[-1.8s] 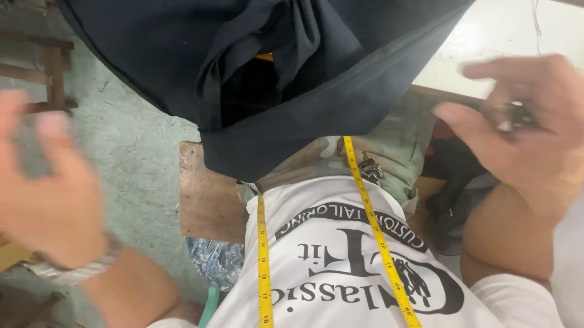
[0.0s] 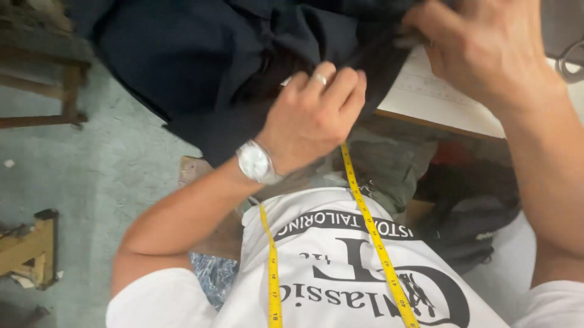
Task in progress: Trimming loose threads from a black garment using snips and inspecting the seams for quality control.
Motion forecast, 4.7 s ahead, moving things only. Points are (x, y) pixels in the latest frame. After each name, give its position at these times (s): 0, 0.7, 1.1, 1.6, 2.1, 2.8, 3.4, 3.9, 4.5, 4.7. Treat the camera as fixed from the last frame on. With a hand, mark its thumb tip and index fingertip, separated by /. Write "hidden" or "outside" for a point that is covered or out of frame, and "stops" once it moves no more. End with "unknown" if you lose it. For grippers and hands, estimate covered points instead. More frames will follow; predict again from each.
black garment: (251, 59) (284, 77) (275, 83) (275, 85) (274, 82) (276, 75) (277, 75) (282, 102) stops
dark metal thread snips: (411, 38) (416, 117) (419, 130) (398, 129) (402, 124) (405, 123) (407, 124) (441, 160) (397, 132) (396, 165)
left hand: (349, 81)/(355, 77) (353, 112)/(363, 108) (352, 118)/(360, 120) (368, 110)/(360, 105) (366, 105)/(361, 119) (366, 120)/(369, 124) (367, 120)/(368, 127) (196, 202)/(189, 206) (19, 255)/(16, 250) (39, 234)/(34, 223)
right hand: (428, 12)/(420, 25) (430, 96)/(404, 83) (399, 116)/(403, 112) (387, 117)/(396, 123) (382, 116)/(405, 113) (390, 114)/(403, 122) (395, 113)/(404, 128) (394, 156)/(416, 134) (366, 134)/(370, 107) (364, 164)/(368, 149)

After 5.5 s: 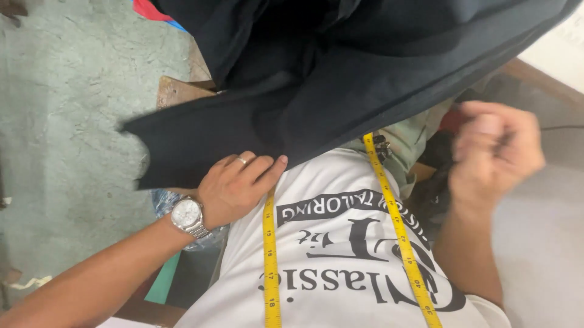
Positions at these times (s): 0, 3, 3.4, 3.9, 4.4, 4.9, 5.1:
black garment: (338, 73) hidden hidden outside outside outside outside
dark metal thread snips: hidden hidden hidden outside (516, 129) (380, 81) (362, 62)
left hand: (268, 171)/(282, 160) outside/(65, 27) outside outside outside (266, 40)/(261, 28) (298, 96)/(298, 92)

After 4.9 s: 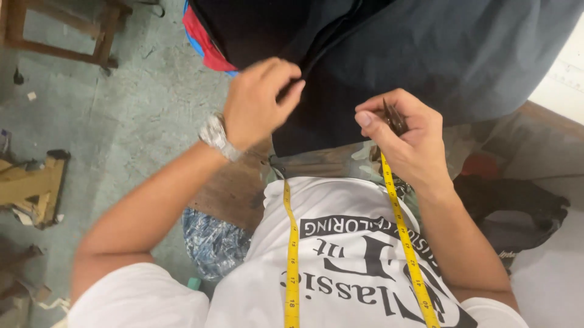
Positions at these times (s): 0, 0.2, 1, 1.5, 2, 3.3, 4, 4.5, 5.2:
black garment: (374, 50) (381, 55) (369, 62) (380, 72) (411, 62) (438, 11) outside outside (411, 2)
dark metal thread snips: (393, 118) (378, 104) (375, 96) (377, 111) (393, 140) (470, 169) (538, 117) (507, 130) (500, 128)
left hand: (301, 87)/(298, 78) (324, 129)/(325, 126) (332, 93)/(328, 85) (332, 113)/(332, 103) (348, 137)/(346, 133) outside (476, 106)/(505, 90) (489, 101)/(511, 52) (480, 107)/(490, 64)
right hand: (359, 112)/(359, 110) (343, 109)/(350, 103) (342, 94)/(348, 89) (346, 114)/(360, 122) (362, 134)/(371, 136) (455, 156)/(439, 151) (508, 96)/(524, 89) (482, 113)/(477, 124) (475, 113)/(471, 128)

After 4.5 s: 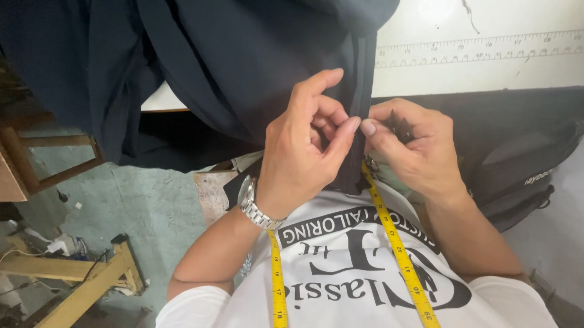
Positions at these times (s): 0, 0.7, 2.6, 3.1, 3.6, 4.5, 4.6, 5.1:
black garment: (219, 68) (228, 77) (130, 153) (366, 155) (330, 184) (324, 180) (301, 205) (306, 198)
dark metal thread snips: (399, 128) (393, 127) hidden hidden (381, 181) (418, 198) (314, 167) (288, 133)
left hand: (352, 124)/(339, 77) (347, 133)/(334, 90) (50, 200)/(48, 192) (146, 265)/(150, 250) (291, 167)/(294, 164) (245, 158)/(243, 154) (242, 170)/(243, 161) (226, 181)/(232, 184)

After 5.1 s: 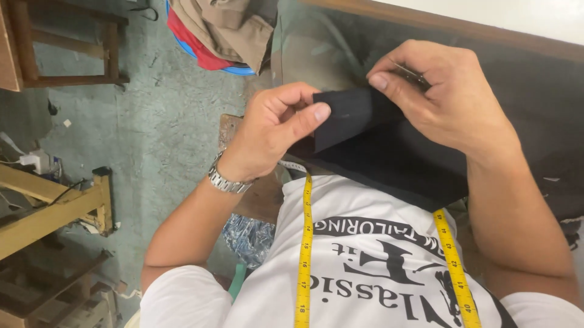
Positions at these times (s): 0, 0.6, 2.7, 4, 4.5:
black garment: (411, 155) (483, 148) (454, 111) (408, 105) (428, 84)
dark metal thread snips: (412, 77) (401, 150) hidden (531, 150) (565, 133)
left hand: (326, 108)/(325, 117) (315, 128)/(330, 145) (417, 100)/(405, 106) (399, 149)/(403, 120) (438, 133)/(435, 133)
right hand: (376, 78)/(376, 81) (387, 99)/(381, 117) outside (493, 151)/(509, 139) (537, 124)/(538, 131)

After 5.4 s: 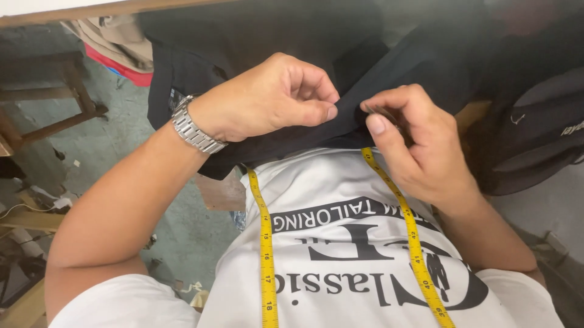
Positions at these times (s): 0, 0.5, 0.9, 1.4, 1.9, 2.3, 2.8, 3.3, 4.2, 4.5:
black garment: (338, 59) (333, 59) (335, 61) (338, 65) (334, 71) (334, 73) (337, 77) (335, 80) stops
dark metal thread snips: (388, 118) (379, 127) (379, 124) (378, 125) (377, 126) (376, 128) (375, 132) stops
left hand: (337, 113)/(331, 118) (328, 113)/(335, 109) (334, 112)/(342, 108) (331, 120)/(343, 106) (331, 124)/(345, 111) (331, 127)/(343, 112) (331, 130)/(344, 115) (332, 134)/(346, 117) stops
right hand: (377, 117)/(372, 110) (360, 120)/(363, 126) (361, 115)/(365, 125) (360, 116)/(366, 125) (360, 117)/(366, 127) (357, 120)/(365, 129) (360, 122)/(367, 125) (361, 127)/(368, 133) stops

